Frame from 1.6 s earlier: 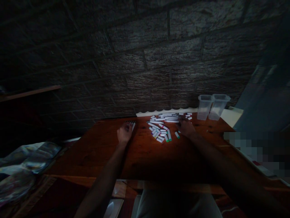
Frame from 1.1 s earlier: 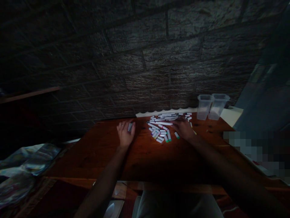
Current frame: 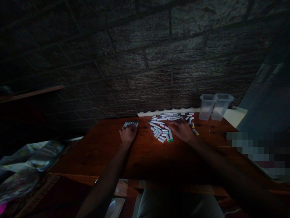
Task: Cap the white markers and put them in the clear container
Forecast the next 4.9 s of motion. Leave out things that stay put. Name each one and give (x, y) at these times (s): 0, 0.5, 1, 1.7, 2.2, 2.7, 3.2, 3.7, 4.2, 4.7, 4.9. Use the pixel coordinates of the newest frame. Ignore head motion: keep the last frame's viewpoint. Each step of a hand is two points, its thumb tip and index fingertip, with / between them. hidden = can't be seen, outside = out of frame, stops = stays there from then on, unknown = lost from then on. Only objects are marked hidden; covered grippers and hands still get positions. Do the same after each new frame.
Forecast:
left hand: (136, 128)/(135, 128) (136, 128)/(135, 128) (133, 128)/(133, 127) (136, 127)/(134, 128) (134, 128)/(133, 128) (126, 124)/(122, 126) (134, 127)/(126, 123) (136, 127)/(129, 123) (135, 128)/(130, 123) stops

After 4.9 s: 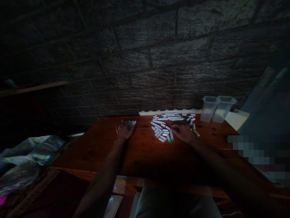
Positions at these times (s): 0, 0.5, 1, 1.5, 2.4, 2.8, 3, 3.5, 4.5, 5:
white marker: (156, 125) (156, 125) (150, 123) (144, 120) (139, 123) (138, 123) stops
white marker cap: hidden hidden hidden (144, 140) (145, 139) (151, 137) (153, 137) hidden hidden hidden
left hand: (134, 126)/(129, 121) (150, 125)/(156, 122) unknown
right hand: (171, 129)/(170, 128) (171, 129)/(170, 128) (173, 127)/(171, 128) (172, 128)/(170, 127) (145, 153)/(142, 146) (146, 144)/(142, 136) (152, 138)/(150, 136) (162, 131)/(159, 129) (167, 125)/(165, 124) (167, 127)/(166, 127)

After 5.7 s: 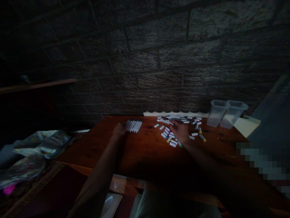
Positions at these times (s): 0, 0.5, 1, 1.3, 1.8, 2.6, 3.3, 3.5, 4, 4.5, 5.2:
white marker: (168, 122) (151, 125) (145, 128) (142, 128) (142, 126) (142, 126) hidden hidden hidden hidden hidden
white marker: hidden hidden hidden hidden hidden (168, 121) (168, 125) (171, 122) (157, 129) (152, 132) (145, 125)
white marker: hidden hidden hidden hidden hidden hidden hidden hidden (186, 124) (183, 125) (180, 123)
left hand: (126, 126)/(127, 125) (126, 126)/(127, 125) (127, 126)/(128, 125) (127, 126)/(128, 125) (127, 126)/(127, 125) (143, 128)/(143, 125) (143, 128)/(144, 127) (144, 128)/(144, 126) (148, 129)/(150, 128) (153, 134)/(153, 131) (144, 128)/(145, 127)
right hand: (171, 125)/(169, 122) (153, 128)/(152, 127) (144, 128)/(146, 130) (142, 127)/(143, 131) (167, 120)/(165, 121) (174, 124)/(173, 122) (175, 126)/(174, 125) (175, 125)/(174, 126) (161, 131)/(160, 130) (182, 124)/(179, 121) (178, 125)/(180, 126)

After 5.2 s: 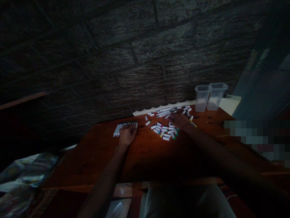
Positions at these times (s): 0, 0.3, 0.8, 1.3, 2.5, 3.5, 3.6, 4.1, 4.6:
white marker: (169, 116) (171, 115) (169, 116) (152, 120) (144, 123) (135, 125) (136, 127) stops
left hand: (135, 129)/(136, 128) (136, 129)/(137, 127) (134, 129)/(135, 126) (133, 129)/(132, 127) (145, 130)/(147, 127) (135, 127)/(135, 129) (135, 127)/(134, 129) (138, 129)/(137, 129) (125, 128)/(126, 128)
right hand: (168, 119)/(171, 119) (169, 119)/(169, 120) (169, 117)/(168, 116) (153, 125)/(151, 125) (164, 120)/(162, 122) stops

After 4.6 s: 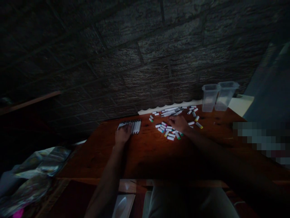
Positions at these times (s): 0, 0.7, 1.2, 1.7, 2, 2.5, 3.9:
left hand: (130, 126)/(131, 126) (130, 127)/(130, 128) (128, 126)/(126, 129) (129, 127)/(127, 127) (129, 127)/(127, 127) (126, 127)/(121, 129) (130, 124)/(130, 123)
right hand: (169, 120)/(168, 121) (169, 120)/(168, 122) (169, 120)/(168, 122) (169, 120)/(168, 122) (169, 120)/(168, 122) (169, 120)/(168, 122) (173, 120)/(172, 117)

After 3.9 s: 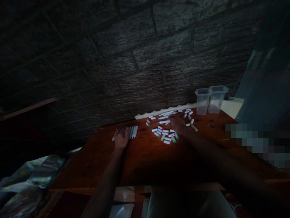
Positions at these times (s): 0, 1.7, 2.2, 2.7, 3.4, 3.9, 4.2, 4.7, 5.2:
white marker: (164, 122) (143, 135) (141, 133) (137, 129) stops
white marker: hidden (174, 122) (171, 122) (171, 122) (171, 120) (169, 113) (171, 112) (170, 114) (161, 117)
left hand: (127, 129)/(127, 128) (143, 132)/(144, 127) (141, 133)/(142, 132) (138, 133)/(139, 133) (138, 132)/(138, 131) (135, 130)/(136, 132) (135, 131)/(136, 132) (140, 133)/(141, 131) (140, 132)/(141, 130)
right hand: (169, 124)/(168, 121) (153, 132)/(153, 134) (174, 119)/(173, 120) (173, 122)/(173, 122) (174, 122)/(173, 121) (171, 115)/(169, 111) (173, 114)/(168, 111) (169, 115)/(167, 111) (159, 123)/(158, 120)

